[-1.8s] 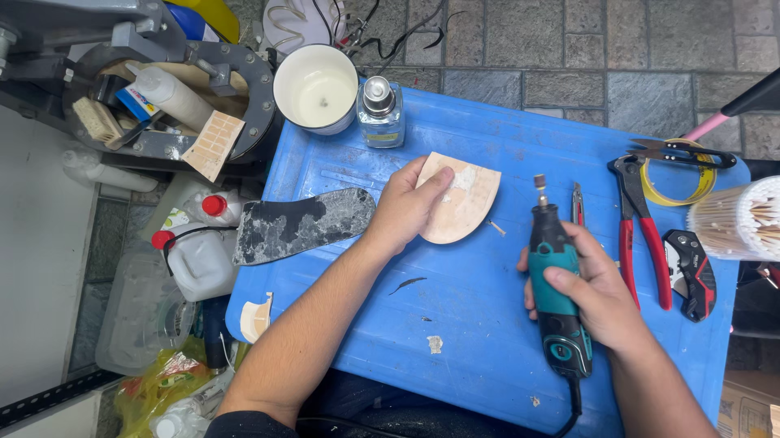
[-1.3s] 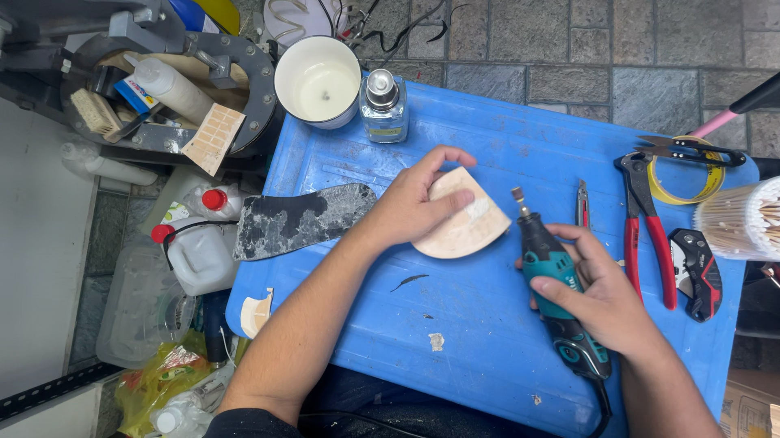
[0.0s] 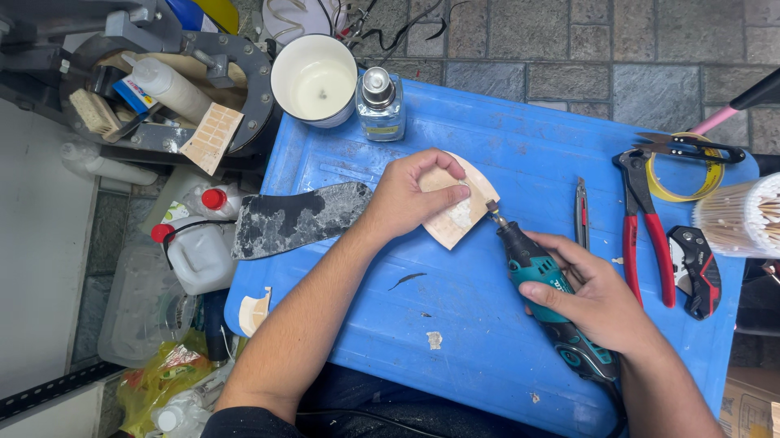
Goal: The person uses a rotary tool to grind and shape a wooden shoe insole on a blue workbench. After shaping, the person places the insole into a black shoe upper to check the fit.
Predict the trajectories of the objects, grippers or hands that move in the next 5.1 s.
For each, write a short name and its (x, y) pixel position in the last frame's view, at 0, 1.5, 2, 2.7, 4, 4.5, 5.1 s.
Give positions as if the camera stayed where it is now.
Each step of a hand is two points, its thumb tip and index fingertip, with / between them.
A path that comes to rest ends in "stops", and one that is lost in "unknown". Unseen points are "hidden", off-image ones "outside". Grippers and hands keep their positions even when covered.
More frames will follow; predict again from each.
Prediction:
teal and black rotary tool: (548, 298) (532, 308) (533, 304) (531, 311) (538, 302) (552, 298) (537, 307)
right hand: (526, 291)/(522, 239) (503, 303)/(497, 251) (504, 298)/(499, 247) (504, 304)/(497, 254) (510, 296)/(506, 246) (530, 289)/(528, 237) (509, 303)/(503, 249)

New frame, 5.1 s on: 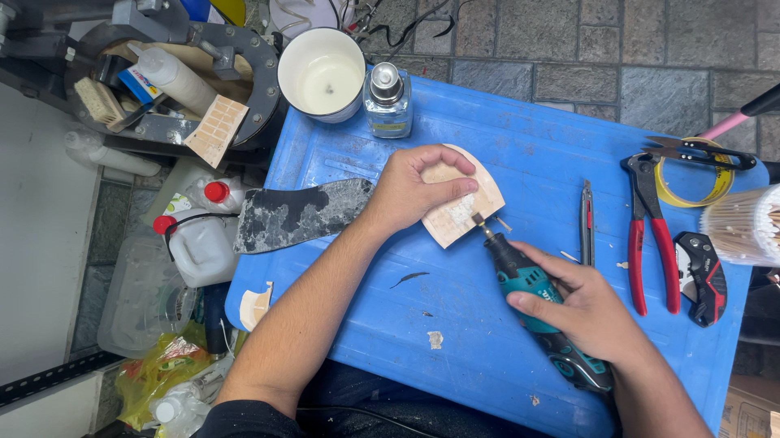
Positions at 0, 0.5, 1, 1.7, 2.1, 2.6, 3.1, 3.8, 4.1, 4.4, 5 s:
light wooden heel-shaped insole piece: (462, 196) (459, 199) (469, 188) (475, 197) (475, 196) (475, 196) (476, 195) (470, 189) (463, 201) (455, 218) (455, 215)
teal and black rotary tool: (541, 308) (547, 306) (542, 305) (530, 308) (530, 308) (529, 310) (528, 310) (536, 307) (556, 297) (551, 300) (542, 305)
left hand: (473, 188)/(469, 175) (469, 191)/(438, 158) (473, 180)/(487, 170) (482, 194)/(491, 176) (482, 194)/(492, 175) (482, 195)/(491, 177) (482, 194)/(491, 175) (476, 180)/(487, 166) (465, 199)/(466, 161) (455, 205)/(465, 163) (471, 192)/(482, 170)
right hand: (512, 303)/(508, 248) (521, 305)/(515, 246) (515, 306)/(511, 245) (502, 305)/(498, 249) (502, 308)/(499, 254) (497, 307)/(496, 251) (497, 309)/(495, 251) (510, 307)/(509, 246) (534, 292)/(537, 236) (528, 294)/(528, 238) (515, 300)/(514, 246)

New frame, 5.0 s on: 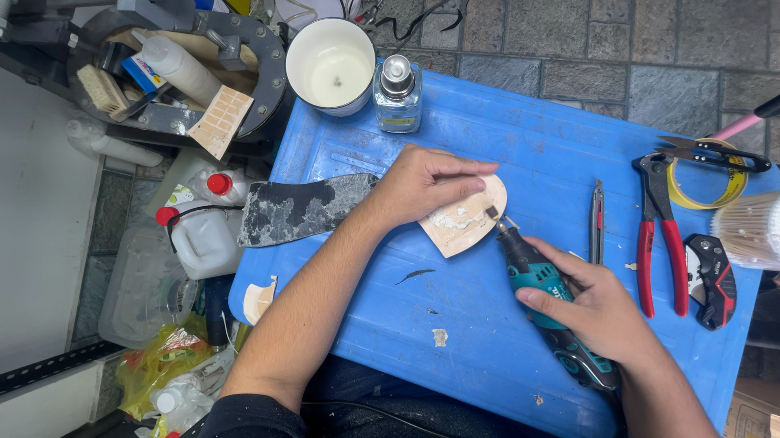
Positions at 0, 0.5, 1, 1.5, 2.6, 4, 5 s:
light wooden heel-shaped insole piece: (463, 212) (465, 206) (468, 203) (470, 203) (468, 193) (483, 177) (482, 177)
teal and black rotary tool: (550, 304) (542, 308) (546, 303) (539, 309) (547, 303) (542, 297) (535, 298)
left hand: (480, 188)/(492, 167) (480, 181)/(490, 159) (480, 175)/(489, 155) (483, 175)/(491, 155) (479, 167)/(485, 144) (478, 162)/(469, 158) (476, 161)/(467, 158)
right hand: (522, 299)/(522, 244) (517, 302)/(514, 247) (517, 297)/(518, 244) (510, 303)/(506, 247) (522, 297)/(521, 242) (516, 290)/(521, 236) (509, 292)/(514, 238)

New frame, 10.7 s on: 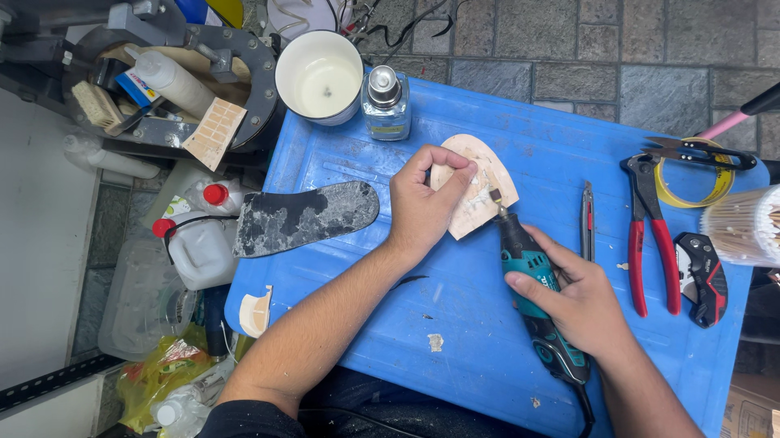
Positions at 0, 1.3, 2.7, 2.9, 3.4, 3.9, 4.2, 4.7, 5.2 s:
teal and black rotary tool: (537, 292) (527, 297) (528, 298) (529, 296) (527, 298) (554, 295) (562, 291) (549, 299) (543, 299)
left hand: (470, 169)/(462, 168) (474, 171)/(465, 169) (475, 171)/(465, 171) (474, 170)/(465, 170) (476, 171)/(466, 172) (469, 171)/(465, 152) (467, 183)/(471, 159) (478, 181)/(484, 158) (473, 174)/(479, 155)
right hand: (506, 278)/(516, 229) (502, 292)/(508, 235) (500, 292)/(508, 236) (501, 290)/(510, 236) (497, 292)/(506, 236) (538, 291)/(543, 235) (544, 288)/(547, 230) (523, 295)/(527, 240) (517, 296)/(520, 243)

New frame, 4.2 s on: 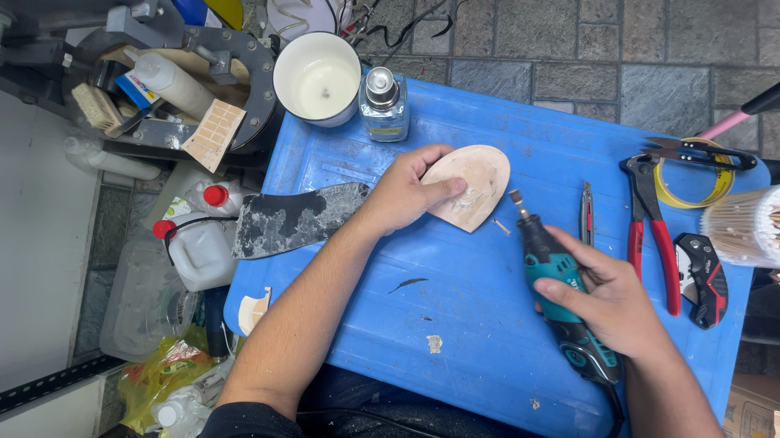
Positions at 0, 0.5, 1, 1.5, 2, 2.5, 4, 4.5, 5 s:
teal and black rotary tool: (561, 292) (548, 299) (542, 300) (531, 307) (533, 305) (520, 311) (535, 301) stops
right hand: (542, 288)/(545, 231) (522, 296)/(525, 241) (516, 297)/(519, 243) (506, 303)/(504, 248) (507, 299)/(509, 247) (494, 307)/(491, 253) (510, 295)/(514, 244) (501, 301)/(505, 247) (502, 298)/(507, 242)

